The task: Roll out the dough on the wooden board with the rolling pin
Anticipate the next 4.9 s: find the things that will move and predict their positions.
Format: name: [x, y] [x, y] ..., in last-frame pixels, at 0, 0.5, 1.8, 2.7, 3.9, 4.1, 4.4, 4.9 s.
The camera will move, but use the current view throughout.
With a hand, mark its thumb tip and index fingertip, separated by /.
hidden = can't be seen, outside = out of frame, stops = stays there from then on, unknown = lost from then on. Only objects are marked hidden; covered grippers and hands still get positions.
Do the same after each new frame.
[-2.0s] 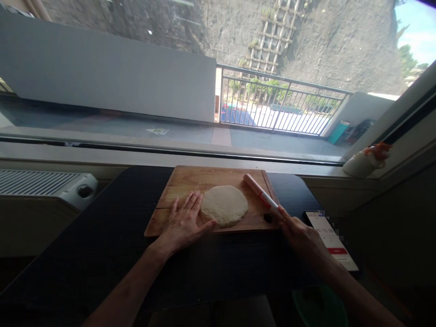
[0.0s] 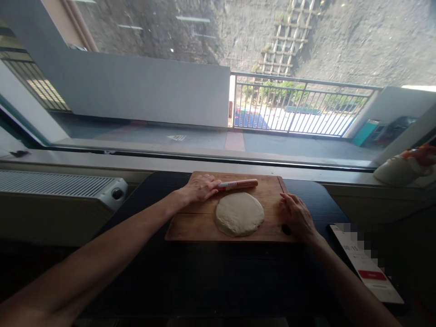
wooden rolling pin: [223, 186] [212, 203] [210, 221] [206, 234] [217, 226] [217, 228] [221, 224] [220, 234]
left hand: [220, 194]/[223, 189] [209, 207]/[209, 194] [217, 224]/[204, 212] [191, 232]/[206, 222] [209, 216]/[218, 207] [210, 217]/[218, 208] [211, 214]/[219, 204] [215, 219]/[222, 204]
right hand: [284, 204]/[280, 194] [283, 204]/[280, 197] [285, 206]/[281, 201] [243, 256]/[233, 236] [239, 259]/[233, 235] [237, 261]/[232, 236] [240, 256]/[236, 234] [244, 263]/[240, 239]

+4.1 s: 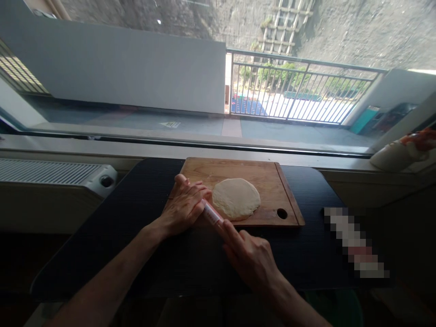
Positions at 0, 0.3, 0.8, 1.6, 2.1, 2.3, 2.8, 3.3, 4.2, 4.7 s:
wooden rolling pin: [211, 213] [215, 209] [214, 219] [212, 211] [219, 208] [219, 221] [224, 213] [213, 226] [225, 211] [218, 207]
left hand: [203, 202]/[212, 193] [204, 199]/[212, 189] [208, 204]/[215, 190] [208, 195]/[215, 180] [211, 196]/[217, 182] [204, 216]/[209, 199] [207, 218]/[212, 203] [195, 228]/[202, 211] [212, 197]/[215, 184] [212, 185]/[214, 172]
right hand: [231, 244]/[226, 220] [234, 239]/[230, 218] [238, 245]/[234, 223] [226, 245]/[223, 219] [238, 241]/[234, 218] [257, 241]/[248, 222] [263, 233]/[256, 217] [255, 245]/[247, 227] [248, 250]/[242, 225] [231, 247]/[225, 218]

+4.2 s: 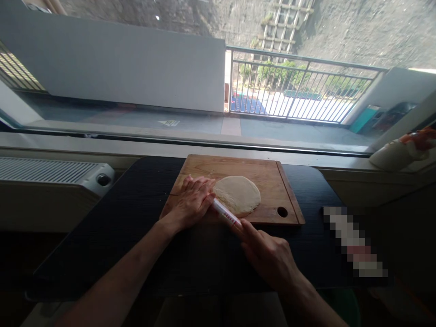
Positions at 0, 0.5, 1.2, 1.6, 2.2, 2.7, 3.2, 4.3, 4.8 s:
wooden rolling pin: [224, 212] [217, 208] [215, 204] [215, 200] [211, 201] [241, 179] [225, 174] [236, 171] [240, 179]
left hand: [211, 198]/[215, 185] [211, 185]/[213, 172] [214, 178]/[212, 165] [216, 177]/[214, 163] [220, 176]/[221, 162] [212, 176]/[211, 161] [213, 184]/[216, 175] [223, 179]/[224, 175] [225, 183]/[228, 173]
right hand: [246, 252]/[241, 227] [230, 248]/[224, 219] [215, 244]/[210, 217] [209, 244]/[205, 218] [203, 240]/[204, 215] [260, 196]/[252, 180] [240, 163]/[237, 168] [249, 163]/[250, 170] [256, 166]/[258, 172]

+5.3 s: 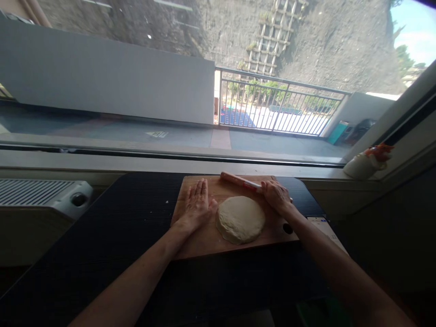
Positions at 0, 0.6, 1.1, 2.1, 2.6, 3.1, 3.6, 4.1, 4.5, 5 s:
wooden rolling pin: [253, 186] [263, 199] [277, 201] [281, 224] [266, 223] [277, 221] [265, 218] [269, 232] [261, 243] [241, 269]
left hand: [213, 200]/[207, 183] [206, 198]/[206, 184] [207, 199]/[208, 186] [209, 199]/[209, 188] [209, 200]/[210, 189] [209, 200]/[210, 189] [209, 200]/[211, 190] [207, 199]/[210, 189] [202, 195]/[208, 187] [198, 190]/[205, 187]
right hand: [263, 186]/[264, 191] [271, 203]/[272, 203] [275, 213]/[276, 201] [274, 233]/[279, 232] [268, 229]/[274, 230] [269, 226]/[275, 227] [269, 227]/[274, 228] [278, 250]/[272, 230] [274, 266]/[264, 239] [264, 281]/[247, 255]

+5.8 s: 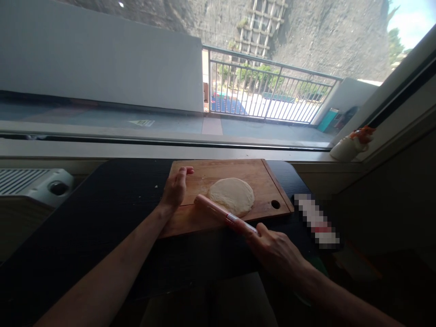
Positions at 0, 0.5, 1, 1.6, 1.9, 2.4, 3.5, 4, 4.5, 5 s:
wooden rolling pin: [238, 223] [232, 236] [231, 222] [242, 221] [240, 224] [218, 229] [124, 219] [148, 220] [130, 216] [153, 229]
left hand: [183, 169]/[193, 170] [182, 168]/[192, 170] [181, 168]/[192, 170] [182, 169]/[193, 170] [183, 169]/[193, 170] [181, 175]/[187, 173] [152, 193]/[146, 184] [163, 194]/[158, 181] [162, 192]/[154, 180] [159, 201]/[150, 190]
right hand: [253, 245]/[239, 225] [247, 248]/[234, 229] [246, 243]/[232, 223] [260, 241]/[244, 225] [256, 247]/[239, 229] [233, 242]/[222, 220] [248, 179]/[249, 184] stops

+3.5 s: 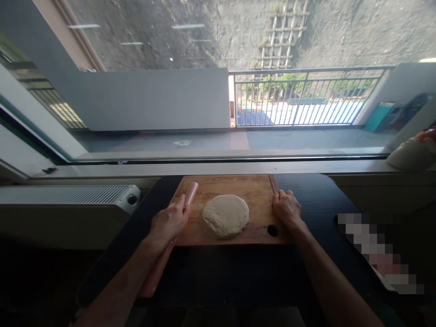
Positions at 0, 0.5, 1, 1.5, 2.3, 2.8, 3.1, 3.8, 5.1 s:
wooden rolling pin: [174, 227] [190, 229] [178, 224] [194, 238] [198, 236] [190, 238] [200, 210] [221, 217] [200, 211]
left hand: [193, 206]/[188, 197] [201, 207]/[197, 195] [200, 205]/[194, 194] [198, 213]/[191, 202] [204, 214]/[193, 202] [197, 213]/[185, 203] [195, 202]/[197, 199] [199, 224]/[199, 207] [181, 234]/[181, 221]
right hand: [278, 193]/[279, 198] [278, 193]/[279, 198] [278, 193]/[279, 198] [278, 194]/[280, 198] [279, 194]/[280, 199] [278, 196]/[278, 195] [222, 230]/[222, 212] [240, 205]/[249, 210] [190, 194]/[197, 189]

